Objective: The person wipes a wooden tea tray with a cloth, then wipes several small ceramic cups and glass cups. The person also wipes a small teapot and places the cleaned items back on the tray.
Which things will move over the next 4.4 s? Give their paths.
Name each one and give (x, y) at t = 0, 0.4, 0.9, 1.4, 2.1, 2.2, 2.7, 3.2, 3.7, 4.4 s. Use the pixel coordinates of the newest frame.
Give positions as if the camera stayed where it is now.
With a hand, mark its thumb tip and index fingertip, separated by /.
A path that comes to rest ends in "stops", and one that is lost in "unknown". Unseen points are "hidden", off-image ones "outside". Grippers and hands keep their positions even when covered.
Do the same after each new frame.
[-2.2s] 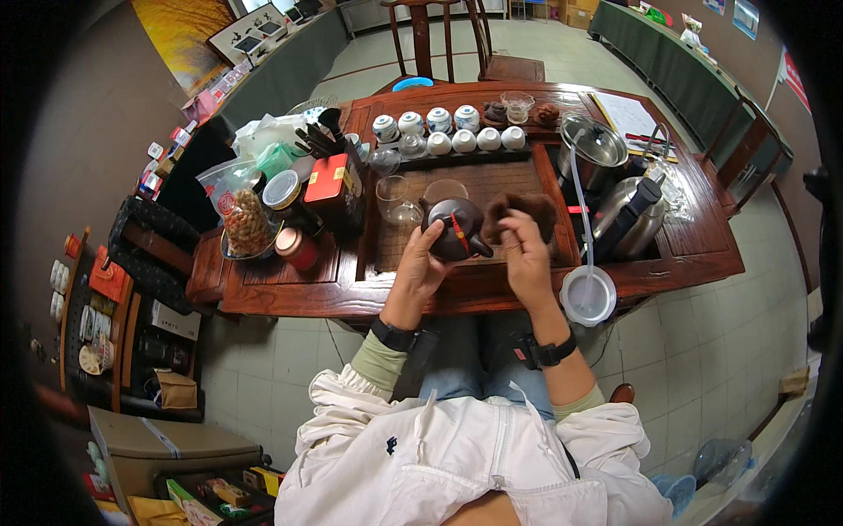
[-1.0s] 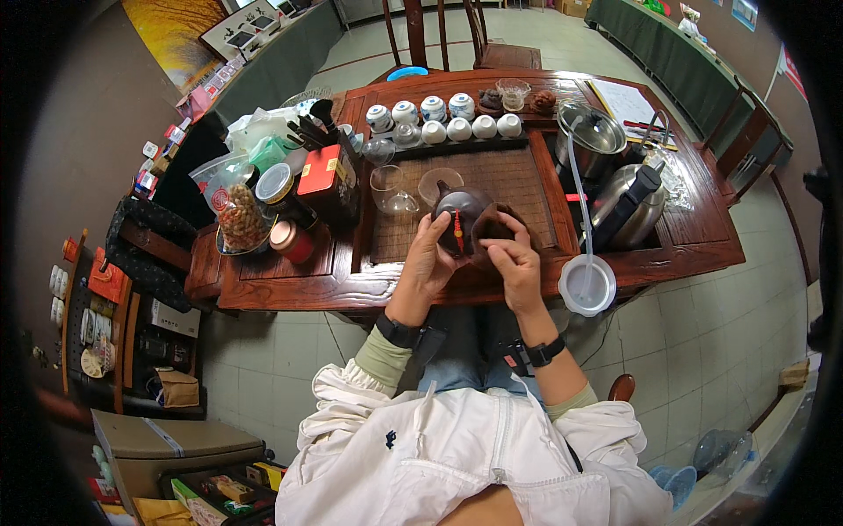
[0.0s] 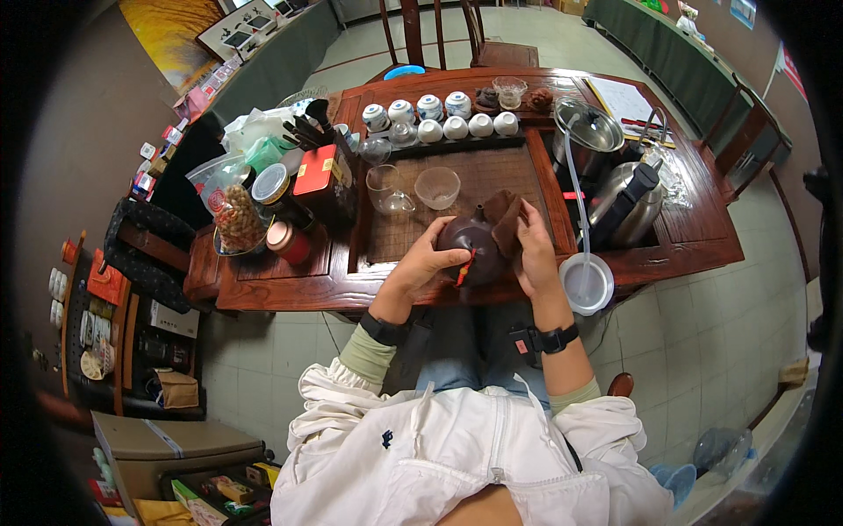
dark clay teapot with red cord: (472, 251) (474, 256) (470, 258) (464, 251) (452, 232) (454, 231) (463, 235) (460, 228) (460, 221) (465, 237)
brown tea cloth: (504, 221) (496, 237) (502, 229) (488, 223) (483, 236) (479, 228) (494, 226) (482, 247) (484, 235) (454, 218)
left hand: (469, 255)/(463, 223) (471, 268)/(470, 228) (450, 262)/(459, 226) (451, 236)/(457, 222) (463, 237)/(444, 213) (468, 242)/(447, 213) (468, 237)/(452, 216) (464, 223)/(451, 213) (454, 211)/(445, 211) (471, 235)/(456, 218)
right hand: (517, 216)/(512, 198) (492, 231)/(477, 222) (510, 221)/(494, 217) (501, 221)/(484, 211) (487, 231)/(485, 204) (474, 228)/(487, 193) (496, 215)/(485, 210) (488, 230)/(487, 206) (470, 257)/(466, 237) (471, 220)/(467, 212)

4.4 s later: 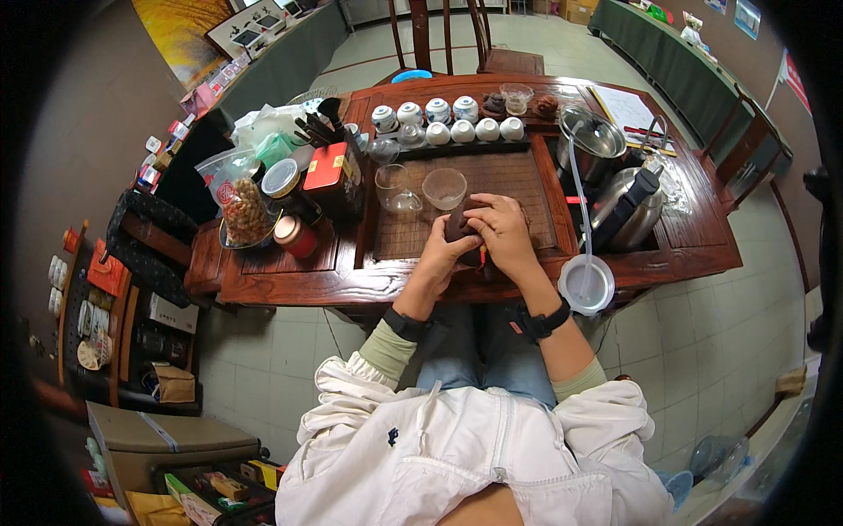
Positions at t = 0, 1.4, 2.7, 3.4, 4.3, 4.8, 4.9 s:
dark clay teapot with red cord: (470, 237) (479, 219) (460, 232) (523, 195) (516, 199) (523, 198) (523, 198)
brown tea cloth: (461, 217) (502, 244) (475, 245) (516, 264) (513, 266) (514, 256) (515, 256)
left hand: (477, 234)/(462, 218) (472, 214)/(466, 205) (451, 217)/(454, 218) (511, 170)/(516, 179) (503, 177)/(490, 191) (511, 216)/(507, 167) (508, 221)/(523, 170)
right hand: (478, 219)/(474, 211) (492, 247)/(502, 228) (482, 248)/(481, 230) (522, 261)/(526, 249) (524, 262)/(525, 251) (524, 267)/(531, 238) (523, 271)/(531, 237)

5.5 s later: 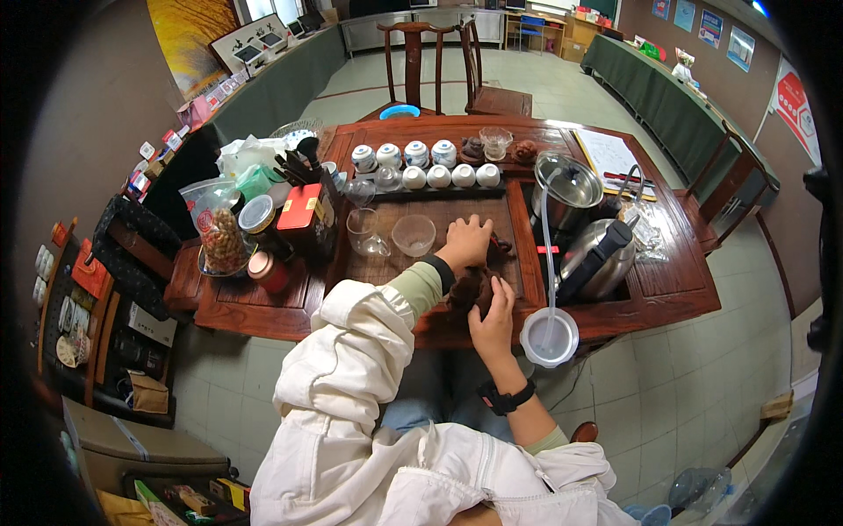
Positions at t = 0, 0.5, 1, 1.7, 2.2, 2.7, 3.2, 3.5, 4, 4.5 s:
brown tea cloth: (474, 292) (464, 302) (460, 301) (458, 303) (469, 308) hidden hidden hidden (471, 306) (463, 296)
small reddish clay figurine: (524, 151) (524, 151) (524, 151) (524, 151) hidden hidden hidden (533, 149) (531, 138) (498, 138)
round brown clay figurine base: (524, 158) (524, 158) (524, 158) (524, 158) hidden hidden hidden hidden (537, 142) (511, 141)
left hand: (482, 267)/(488, 220) (489, 266)/(485, 234) (504, 176)/(489, 162) (525, 143)/(514, 127) (525, 151)/(523, 147) (524, 154)/(521, 147) (528, 157)/(525, 151) (531, 154)/(530, 140) (538, 155)/(525, 122) (512, 160)/(494, 127)
right hand: (476, 307)/(496, 278) (470, 309)/(486, 282) (464, 311)/(480, 283) (461, 314)/(477, 286) (462, 318)/(480, 287) (461, 322)/(479, 289) (461, 322)/(479, 289) (461, 321)/(479, 288) (465, 318)/(481, 288) (472, 304)/(487, 281)

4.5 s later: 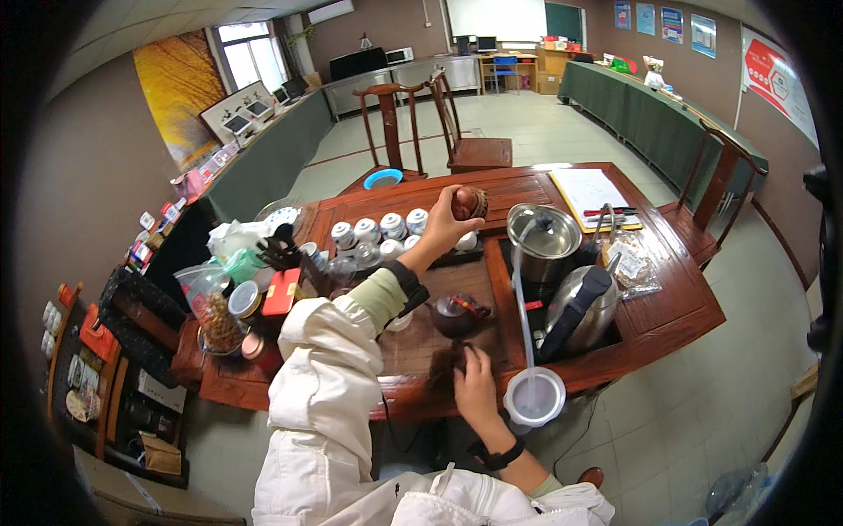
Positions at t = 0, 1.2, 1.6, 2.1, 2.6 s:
brown tea cloth: (447, 364) (442, 343) (458, 353) (457, 372) (456, 372)
small reddish clay figurine: (464, 203) (426, 335) (424, 341) (406, 350) (403, 352)
round brown clay figurine base: (477, 204) (438, 335) (447, 341) (453, 345) (454, 346)
left hand: (481, 222)/(459, 191) (434, 354)/(430, 317) (434, 356)/(429, 324) (412, 361)/(402, 338) (405, 366)/(397, 341)
right hand: (456, 371)/(469, 347) (441, 345)/(452, 319) (466, 343)/(462, 331) (474, 347)/(469, 337) (471, 348)/(471, 339)

